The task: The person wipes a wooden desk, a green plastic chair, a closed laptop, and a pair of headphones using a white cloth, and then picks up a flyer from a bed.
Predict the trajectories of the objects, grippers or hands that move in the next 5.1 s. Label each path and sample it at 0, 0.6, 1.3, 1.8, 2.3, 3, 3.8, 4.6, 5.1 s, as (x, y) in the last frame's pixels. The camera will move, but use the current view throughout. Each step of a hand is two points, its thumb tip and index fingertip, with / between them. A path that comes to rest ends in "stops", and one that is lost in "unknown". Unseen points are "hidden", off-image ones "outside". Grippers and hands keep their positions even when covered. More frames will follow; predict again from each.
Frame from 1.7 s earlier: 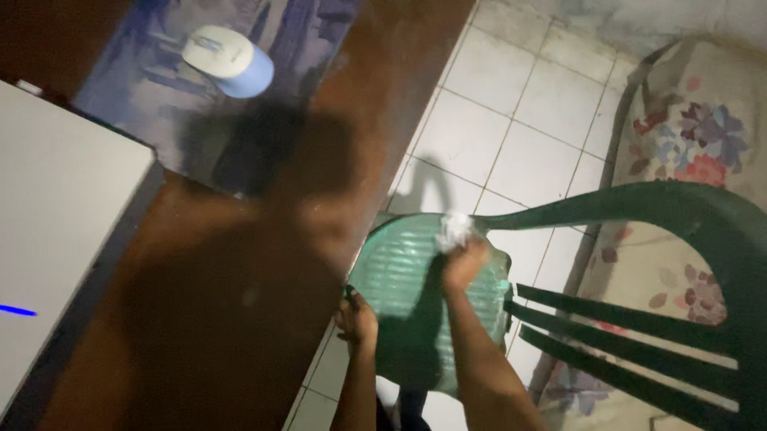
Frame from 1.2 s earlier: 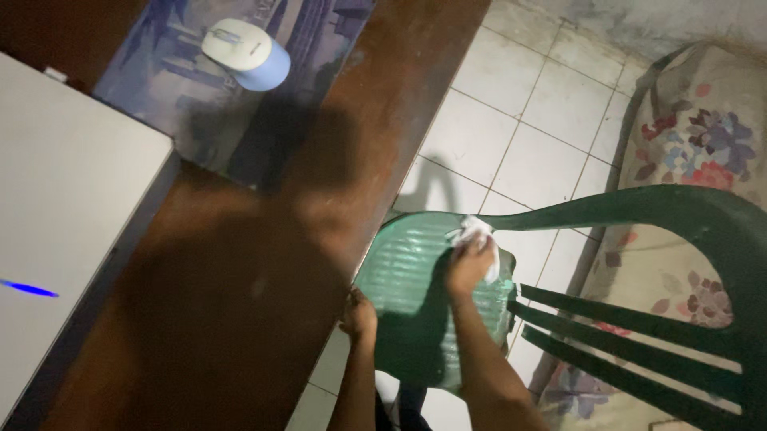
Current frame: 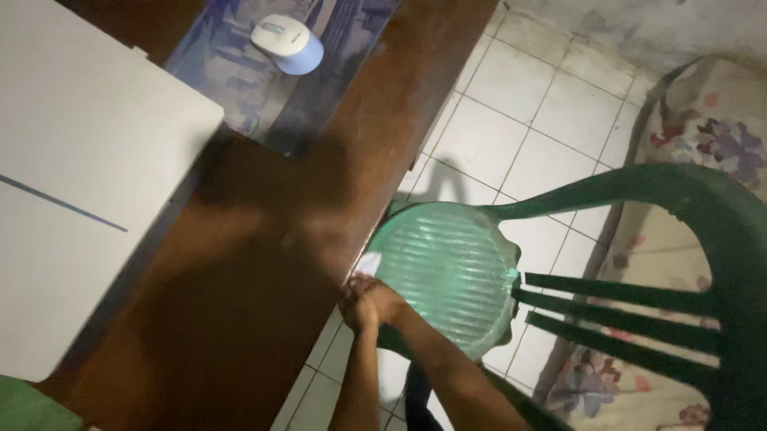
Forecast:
white cloth: (368, 266) (380, 321) (468, 332) (471, 318) (496, 282) (421, 232) (495, 251) (416, 329) (402, 352)
left hand: (355, 281)/(353, 282) (352, 309)/(344, 302) (365, 311)/(353, 301) (372, 305)/(359, 295) (381, 300)/(368, 287) (385, 295)/(369, 287) (385, 290)/(369, 284) (374, 323)/(361, 312) (372, 336)/(359, 318)
right hand: (367, 288)/(354, 265) (374, 349)/(364, 326) (443, 342)/(460, 322) (448, 329)/(467, 310) (464, 297)/(485, 277) (421, 256)/(420, 229) (472, 270)/(487, 249) (410, 363)/(414, 330) (366, 371)/(377, 348)

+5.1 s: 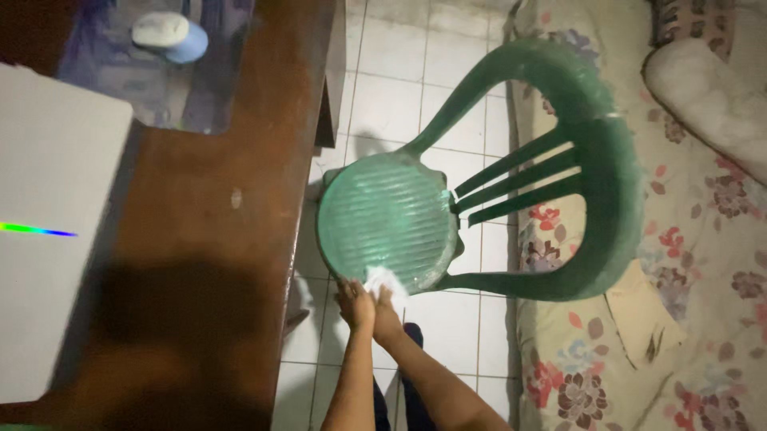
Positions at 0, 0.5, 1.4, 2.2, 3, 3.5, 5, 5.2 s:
white cloth: (385, 284) (401, 256) (428, 245) (374, 220) (343, 241) (433, 173) hidden hidden
left hand: (355, 279)/(339, 274) (370, 230)/(382, 226) (372, 274)/(363, 265) (363, 256)/(344, 246) (346, 250)/(329, 249) (387, 225)/(363, 213) (573, 233)/(507, 200) (580, 247)/(524, 214)
right hand: (361, 311)/(363, 290) (411, 249)/(401, 250) (423, 252)/(431, 241) (370, 239)/(372, 218) (354, 255)/(343, 241) (441, 179)/(438, 171) (522, 147)/(513, 158) (530, 147)/(522, 157)

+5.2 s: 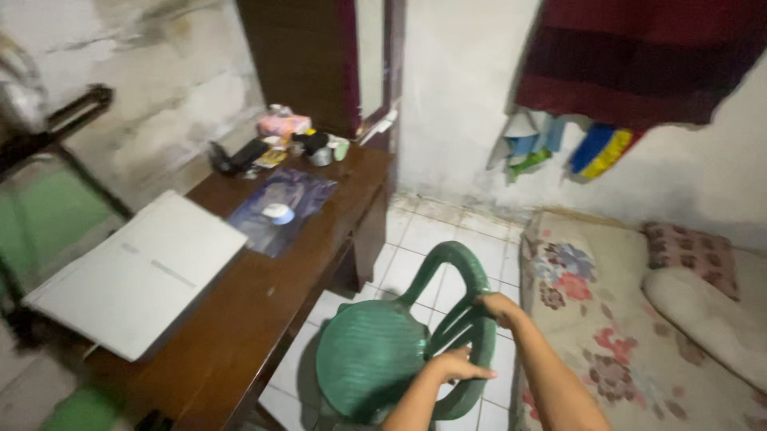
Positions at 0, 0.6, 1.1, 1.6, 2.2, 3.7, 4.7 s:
white cloth: hidden hidden hidden hidden hidden (442, 286) (324, 288)
green plastic chair: (419, 347) (377, 327) (363, 324) (349, 324) (347, 322) (370, 335) (368, 343)
left hand: (497, 376)/(471, 352) (430, 352)/(401, 326) (399, 353)/(377, 327) (367, 358)/(360, 343) (359, 360)/(346, 333) (398, 385)/(379, 367) (296, 344)/(296, 350)
right hand: (471, 296)/(469, 304) (408, 274)/(412, 280) (388, 275)/(392, 281) (372, 278)/(375, 284) (369, 284)/(370, 290) (415, 282)/(419, 277) (308, 293)/(308, 289)

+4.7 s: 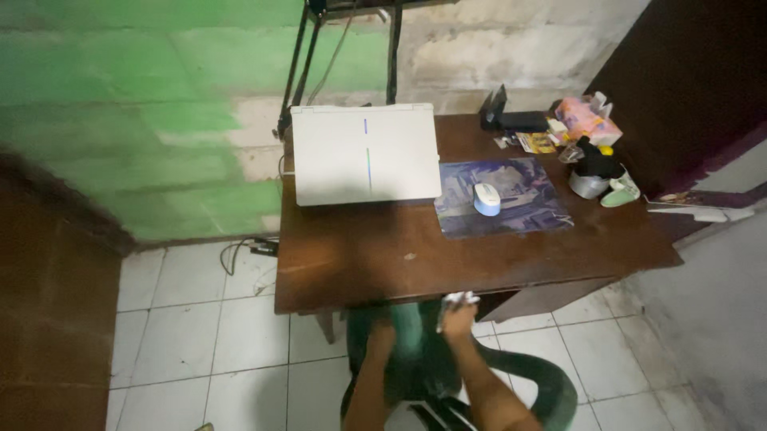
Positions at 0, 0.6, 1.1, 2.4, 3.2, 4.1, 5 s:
white cloth: (458, 303) (519, 297) (480, 300) (559, 319) (655, 295) (579, 310) (481, 267)
left hand: (392, 317)/(388, 319) (397, 318)/(398, 324) (402, 324)/(404, 331) (496, 332)/(489, 337) (533, 323)/(531, 321) (520, 319)/(517, 322) (459, 271)/(453, 265)
right hand: (442, 292)/(446, 288) (471, 283)/(474, 279) (444, 308)/(444, 302) (559, 298)/(560, 298) (623, 283)/(619, 291) (578, 307)/(576, 305) (469, 270)/(474, 262)

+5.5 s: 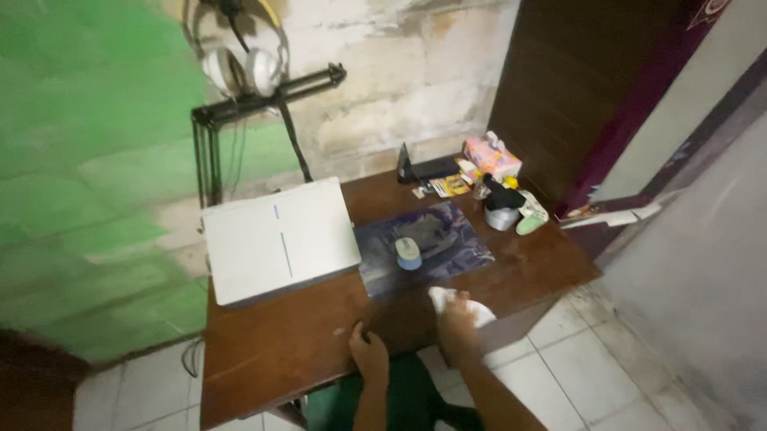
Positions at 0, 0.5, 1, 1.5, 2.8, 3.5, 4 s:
white cloth: (460, 306) (354, 332) (297, 353) (261, 374) (236, 361) (309, 330) (262, 363)
left hand: (369, 331)/(360, 324) (315, 338)/(300, 331) (265, 383)/(251, 381) (238, 413)/(232, 415) (203, 427)/(188, 426) (235, 402)/(229, 394) (251, 387)/(238, 385)
right hand: (444, 311)/(450, 300) (351, 340)/(349, 324) (298, 366)/(291, 350) (295, 350)/(291, 334) (234, 375)/(223, 358) (303, 349)/(301, 324) (261, 384)/(251, 363)

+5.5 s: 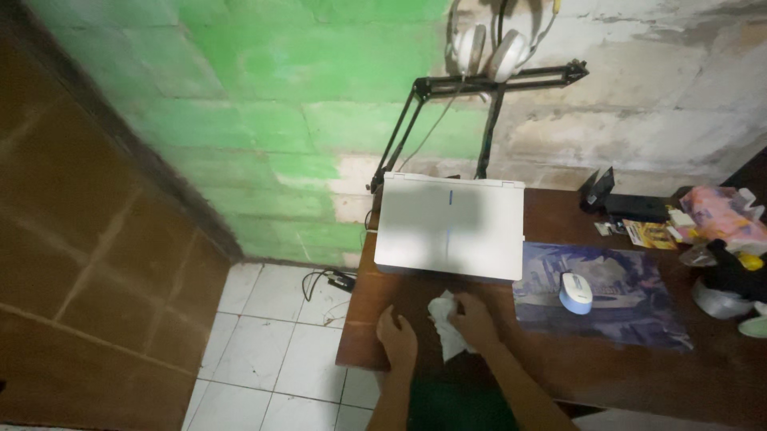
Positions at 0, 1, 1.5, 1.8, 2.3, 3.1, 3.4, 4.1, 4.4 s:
white cloth: (447, 323) (488, 299) (405, 279) (465, 300) (433, 308) (426, 304) (428, 304) (430, 303) (413, 282)
left hand: (400, 316)/(390, 306) (385, 313)/(380, 303) (356, 300)/(353, 289) (359, 295)/(357, 286) (393, 274)/(392, 277) (398, 266)/(395, 277) (401, 262)/(404, 277) (398, 241)/(404, 252) (399, 228)/(407, 237)
right hand: (450, 316)/(453, 301) (480, 295)/(492, 285) (397, 302)/(402, 278) (454, 303)/(462, 294) (445, 285)/(445, 285) (438, 283)/(426, 282) (441, 283)/(431, 282) (447, 287)/(450, 281) (406, 292)/(405, 276)

